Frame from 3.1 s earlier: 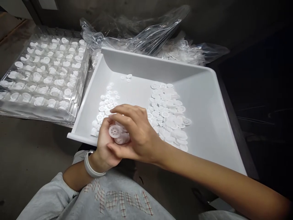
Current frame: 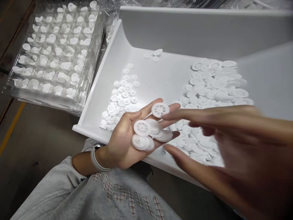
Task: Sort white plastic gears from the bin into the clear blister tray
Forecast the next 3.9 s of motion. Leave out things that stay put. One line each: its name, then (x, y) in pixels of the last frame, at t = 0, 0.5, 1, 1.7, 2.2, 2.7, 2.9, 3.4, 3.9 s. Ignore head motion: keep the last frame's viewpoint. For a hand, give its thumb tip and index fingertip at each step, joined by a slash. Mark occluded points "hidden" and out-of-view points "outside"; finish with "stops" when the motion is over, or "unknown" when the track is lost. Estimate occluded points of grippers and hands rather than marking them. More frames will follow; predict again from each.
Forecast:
white spoked plastic gear: (142, 128) (183, 112) (168, 113) (170, 125) (175, 124) (167, 124) (170, 125) (166, 121) (162, 118)
left hand: (145, 109)/(161, 97) (141, 107)/(161, 96) (139, 106)/(157, 94) (147, 110)/(180, 95) (147, 109)/(178, 98) (148, 106)/(175, 92) (149, 106)/(180, 94) (144, 105)/(168, 95) (138, 104)/(160, 93)
right hand: (159, 140)/(164, 118) (174, 123)/(186, 99) (170, 123)/(166, 103) (152, 125)/(147, 118) (158, 116)/(151, 104) (159, 125)/(151, 119) (160, 125)/(154, 119) (167, 135)/(167, 129) (173, 141)/(169, 138)

